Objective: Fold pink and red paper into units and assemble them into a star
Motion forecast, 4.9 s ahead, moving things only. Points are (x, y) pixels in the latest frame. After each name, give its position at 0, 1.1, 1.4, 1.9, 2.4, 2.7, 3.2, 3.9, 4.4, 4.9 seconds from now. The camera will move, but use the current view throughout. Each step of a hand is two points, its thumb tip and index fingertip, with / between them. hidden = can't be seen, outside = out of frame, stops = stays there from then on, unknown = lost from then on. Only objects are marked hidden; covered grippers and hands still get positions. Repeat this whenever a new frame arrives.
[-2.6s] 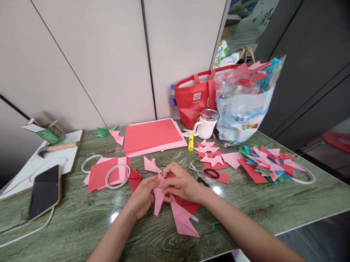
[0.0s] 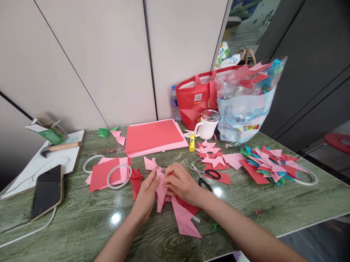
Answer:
pink folded paper unit: (161, 191) (156, 186) (157, 186) (155, 183) (152, 180) (150, 177) (151, 178) (161, 181) (161, 186) (161, 190)
partly assembled pink and red star: (185, 209) (185, 209) (183, 204) (183, 204) (183, 203) (183, 202) (185, 203) stops
left hand: (161, 177)/(159, 167) (157, 174)/(159, 169) (158, 174)/(161, 168) (156, 172)/(158, 167) (152, 169)/(152, 165) (148, 168)/(147, 161) (150, 169)/(148, 160) (161, 173)/(160, 166) (162, 172)/(159, 171) (162, 174)/(159, 171)
right hand: (167, 184)/(165, 187) (181, 177)/(179, 173) (175, 180)/(174, 172) (174, 180)/(175, 177) (172, 179)/(175, 176) (172, 178)/(174, 174) (175, 183)/(174, 177) (175, 180)/(174, 175) (174, 183)/(175, 177) (174, 185)/(174, 178)

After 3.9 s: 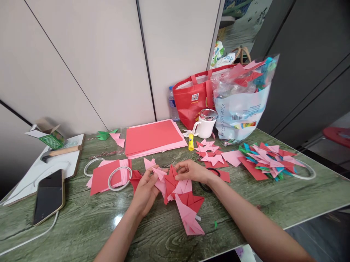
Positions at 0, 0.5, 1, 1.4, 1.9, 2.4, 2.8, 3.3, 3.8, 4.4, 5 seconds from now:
pink folded paper unit: (161, 181) (161, 185) (161, 190) (159, 191) (161, 190) (162, 194) (162, 190) (162, 187) stops
left hand: (161, 173)/(159, 166) (162, 172)/(159, 171) (161, 174)/(159, 171) (162, 175)/(160, 174) (162, 176)/(162, 175) (163, 178)/(165, 177) (164, 177)/(164, 175) (163, 176)/(163, 171) (163, 176)/(163, 170) (165, 177)/(163, 170) (167, 179)/(163, 171)

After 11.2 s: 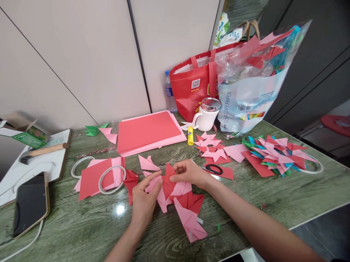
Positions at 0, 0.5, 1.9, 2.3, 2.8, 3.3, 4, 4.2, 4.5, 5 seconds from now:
pink folded paper unit: (160, 194) (160, 194) (160, 196) (159, 196) (156, 187) (158, 186) (164, 188) (165, 179) (165, 183) (165, 183)
partly assembled pink and red star: (184, 199) (184, 200) (184, 201) (183, 202) (182, 200) (183, 202) (179, 213) (176, 210) stops
left hand: (163, 180)/(161, 172) (162, 179)/(162, 173) (163, 179)/(163, 175) (163, 180)/(162, 173) (162, 178)/(148, 163) (165, 179)/(163, 174) (172, 182)/(171, 177) (170, 176)/(165, 183) (158, 169)/(155, 174) (143, 169)/(151, 168)
right hand: (168, 181)/(175, 179) (168, 181)/(174, 179) (169, 181)/(171, 178) (170, 183)/(171, 179) (171, 180)/(174, 177) (175, 163)/(175, 160) (176, 160)/(177, 159) (176, 160)/(176, 159) (176, 161)/(176, 160) (174, 162)/(173, 162)

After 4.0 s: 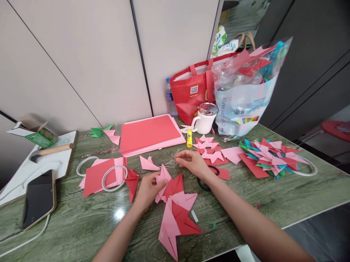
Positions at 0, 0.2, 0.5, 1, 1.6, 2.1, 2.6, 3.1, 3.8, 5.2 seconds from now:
pink folded paper unit: (148, 164) (148, 164) (148, 163) (147, 160) (167, 171) (164, 179) (161, 175) (177, 151) (165, 155) (166, 155)
red folded paper unit: (132, 181) (132, 181) (132, 181) (132, 181) (132, 181) (132, 181) (132, 181) (132, 181) (132, 187) (153, 186)
left hand: (171, 180)/(170, 176) (169, 175)/(165, 182) (158, 168)/(156, 173) (144, 166)/(152, 167) (152, 176)/(152, 172) (160, 177)/(161, 181) (159, 178)/(161, 182) (116, 174)/(121, 166) (134, 175)/(136, 179) (158, 176)/(163, 173)
right hand: (175, 160)/(176, 159) (175, 160)/(176, 159) (175, 161)/(175, 160) (172, 161)/(172, 162) (167, 177)/(167, 164) (165, 179)/(165, 175) (166, 177)/(163, 177) (181, 154)/(181, 149) (175, 161)/(171, 155) (163, 181)/(159, 182)

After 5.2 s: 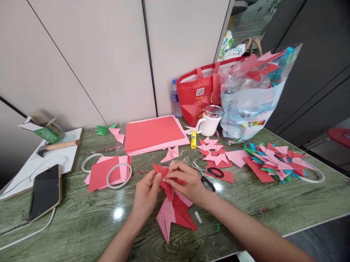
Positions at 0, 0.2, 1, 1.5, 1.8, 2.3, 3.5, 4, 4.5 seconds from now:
red folded paper unit: (165, 180) (164, 179) (164, 195) (163, 195) (164, 197) (163, 196) (142, 172) (144, 179) (151, 179)
left hand: (164, 174)/(168, 172) (164, 175)/(168, 174) (164, 175)/(157, 163) (162, 177)/(158, 165) (164, 180)/(160, 167) (165, 178)/(159, 165) (138, 162)/(140, 157) (144, 165)/(144, 166) (149, 167)/(148, 166)
right hand: (168, 179)/(164, 180) (168, 180)/(164, 182) (166, 190)/(165, 192) (166, 191)/(163, 191) (166, 190)/(165, 192) (167, 187)/(167, 189) (174, 171)/(177, 164) (171, 174)/(175, 173) (170, 174)/(174, 171)

